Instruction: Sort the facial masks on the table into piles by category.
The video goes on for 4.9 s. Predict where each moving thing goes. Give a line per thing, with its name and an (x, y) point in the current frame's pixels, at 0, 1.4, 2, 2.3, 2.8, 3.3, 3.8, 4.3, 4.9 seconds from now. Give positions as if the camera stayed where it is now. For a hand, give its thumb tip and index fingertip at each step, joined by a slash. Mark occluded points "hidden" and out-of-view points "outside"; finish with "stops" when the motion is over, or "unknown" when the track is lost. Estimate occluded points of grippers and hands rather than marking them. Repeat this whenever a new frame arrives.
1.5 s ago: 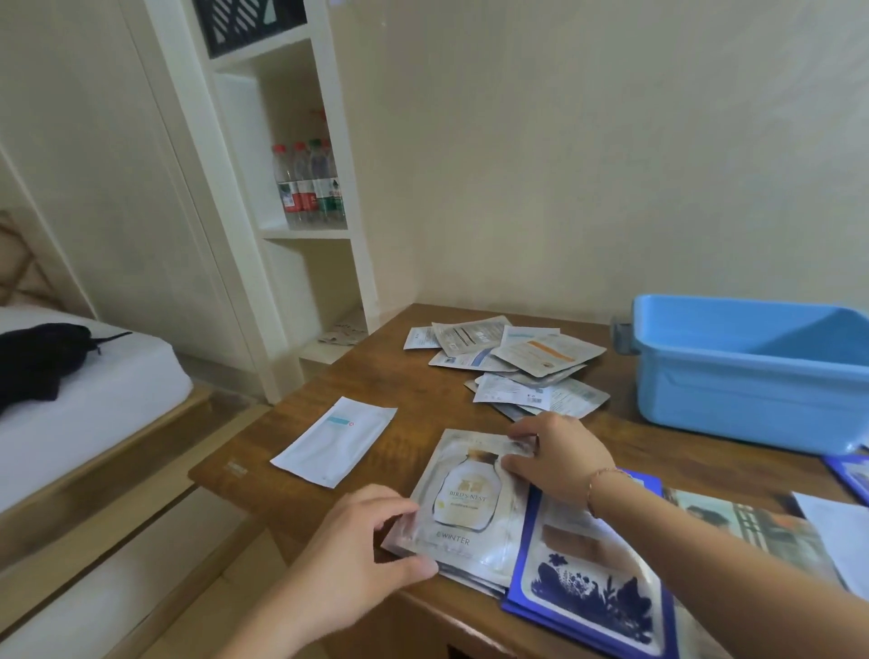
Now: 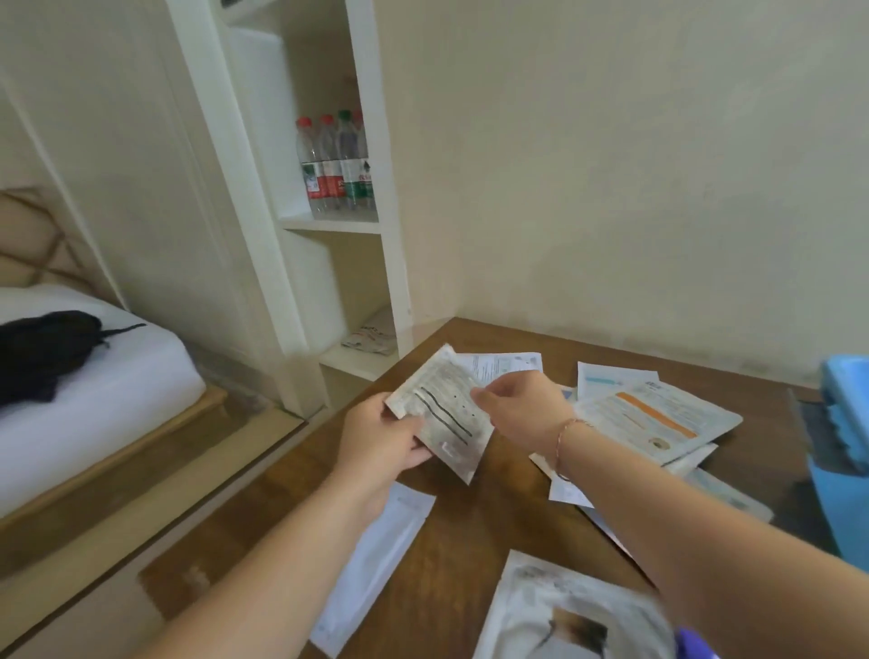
silver bird's nest mask packet: (443, 412) (533, 513) (532, 643) (528, 630) (525, 627) (536, 624) stops
white mask packet with blue stripe: (538, 415) (538, 415) (538, 415) (538, 415) (538, 415) (538, 415) (548, 405) (516, 406) (508, 440)
white mask packet with orange stripe: (656, 419) (656, 419) (656, 419) (656, 419) (656, 419) (656, 419) (656, 419) (711, 412) (744, 416)
left hand: (419, 414)/(422, 395) (539, 633)/(522, 530) outside outside outside (507, 482)/(507, 447) (536, 411)/(549, 392) (473, 414)/(493, 394) (602, 455)/(619, 423)
right hand: (474, 384)/(476, 404) (612, 487)/(605, 448) (628, 653)/(622, 586) (638, 638)/(627, 581) (641, 627)/(628, 588) (596, 495)/(585, 473) (537, 426)/(536, 406) (586, 419)/(591, 413) (659, 430)/(633, 395)

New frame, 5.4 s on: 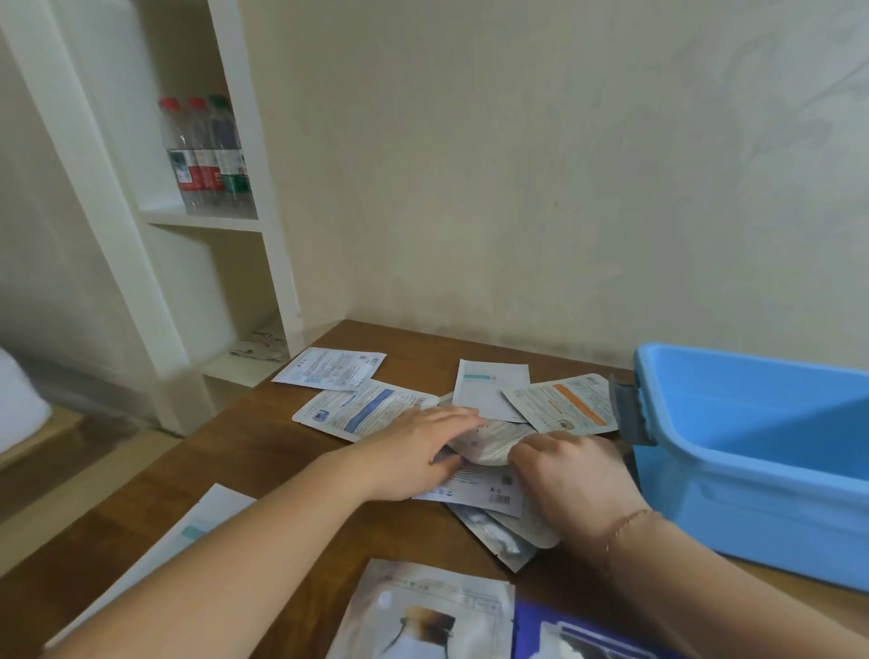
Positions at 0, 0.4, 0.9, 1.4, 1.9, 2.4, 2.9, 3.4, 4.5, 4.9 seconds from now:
silver bird's nest mask packet: (492, 442) (477, 475) (402, 427) (418, 553) outside outside stops
silver bird's nest mask packet: (496, 537) (496, 537) (496, 537) (496, 537) (496, 537) (496, 537) (496, 537) (496, 537) (447, 484) (380, 473)
white mask sachet with barcode: (478, 489) (478, 489) (478, 489) (478, 489) (478, 489) (478, 489) (482, 459) (392, 459) (337, 433) (337, 433)
left hand: (462, 457)/(490, 412) (444, 490)/(498, 457) (404, 437)/(421, 410) (373, 632)/(378, 567) outside outside/(372, 567) (466, 509)/(487, 459) (329, 476)/(379, 451) (427, 494)/(449, 439) (403, 463)/(428, 487)
right hand: (540, 501)/(534, 486) (494, 526)/(509, 542) (475, 462)/(487, 416) (452, 477)/(452, 471) (453, 607)/(462, 582) (519, 541)/(517, 513) (550, 533)/(527, 513) (544, 478)/(525, 470) (483, 520)/(484, 525) (375, 502)/(384, 514)

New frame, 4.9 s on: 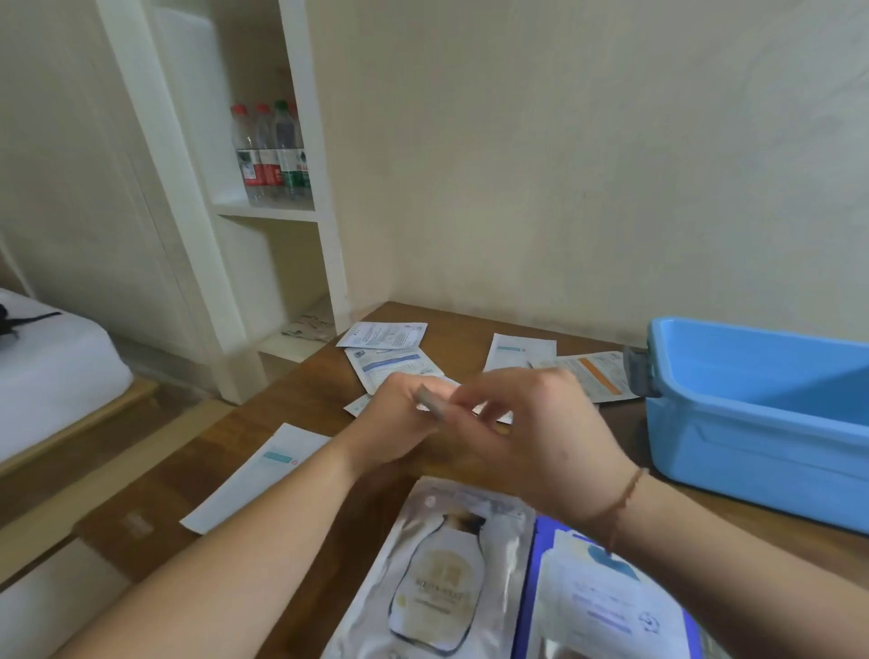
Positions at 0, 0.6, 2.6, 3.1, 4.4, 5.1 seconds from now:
silver bird's nest mask packet: (432, 401) (320, 412) (472, 534) stops
left hand: (446, 404)/(467, 419) (347, 402)/(389, 401) outside/(734, 583) outside outside outside
right hand: (434, 404)/(439, 416) (314, 351)/(322, 351) (727, 557)/(709, 528) outside outside outside

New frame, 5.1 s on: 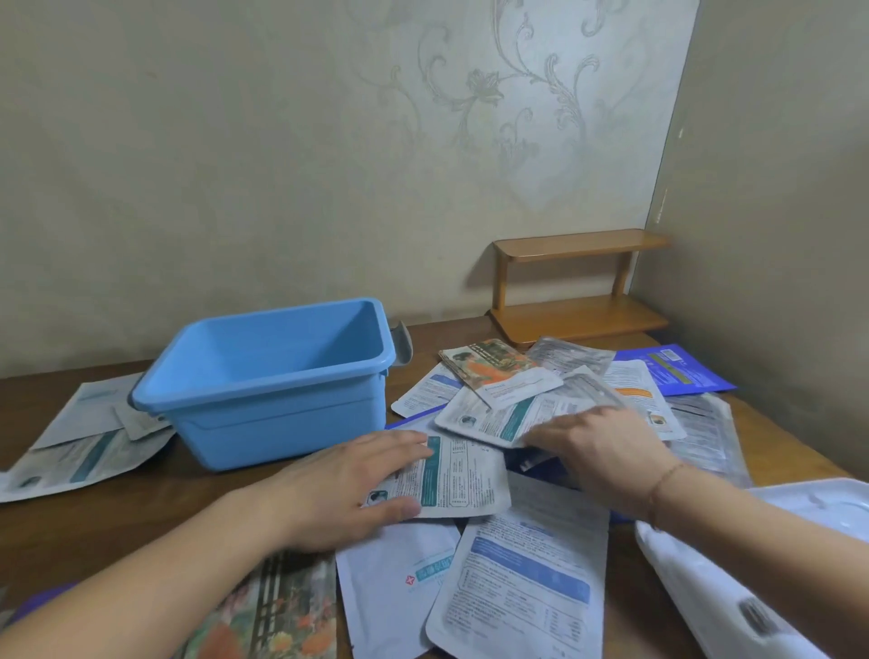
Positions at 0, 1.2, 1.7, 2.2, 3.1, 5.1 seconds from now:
silver bird's nest mask packet: (591, 391) (598, 434) (621, 436) (614, 455) outside outside
white mask packet with green stripe: (441, 476) (408, 475) stops
white mask packet with green stripe: (509, 413) (468, 402) (459, 409) stops
left hand: (425, 500)/(440, 440) (532, 458)/(474, 395) (571, 452)/(615, 414) (594, 443)/(605, 446) outside outside
right hand: (540, 455)/(518, 440) (669, 458)/(669, 469) (638, 492)/(625, 461) (636, 394)/(612, 396) (180, 488)/(186, 479) outside

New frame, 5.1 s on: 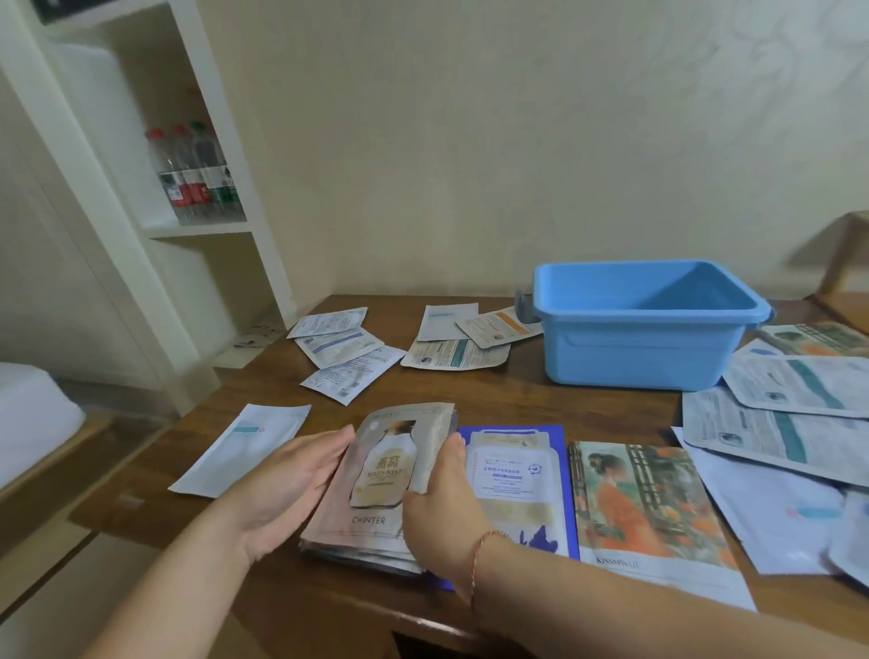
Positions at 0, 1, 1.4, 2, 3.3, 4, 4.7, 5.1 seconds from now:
silver bird's nest mask packet: (383, 478) hidden hidden hidden hidden (393, 544) hidden hidden
silver bird's nest mask packet: outside outside outside outside outside (458, 438) (366, 476) (376, 480)
left hand: (365, 443)/(379, 450) outside outside outside outside (402, 473)/(414, 445) (379, 520)/(367, 442) (404, 547)/(374, 447)
right hand: (409, 490)/(440, 430) outside outside outside outside (480, 383)/(479, 358) (427, 412)/(429, 404) (432, 417)/(432, 405)

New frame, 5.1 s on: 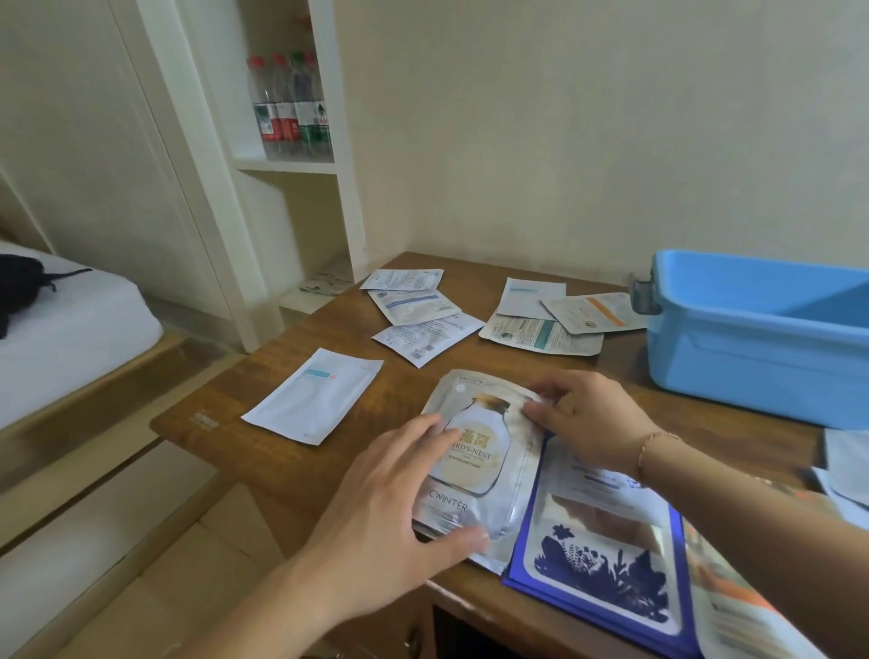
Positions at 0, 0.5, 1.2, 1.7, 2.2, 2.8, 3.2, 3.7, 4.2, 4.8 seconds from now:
silver bird's nest mask packet: (472, 459) (568, 420) stops
silver bird's nest mask packet: outside outside outside outside outside outside outside outside outside (492, 403)
left hand: (492, 538)/(463, 421) outside outside outside outside outside outside outside outside (468, 468)/(438, 388)
right hand: (523, 400)/(521, 386) (851, 426)/(838, 421) outside outside outside outside outside outside outside (523, 354)/(531, 339)

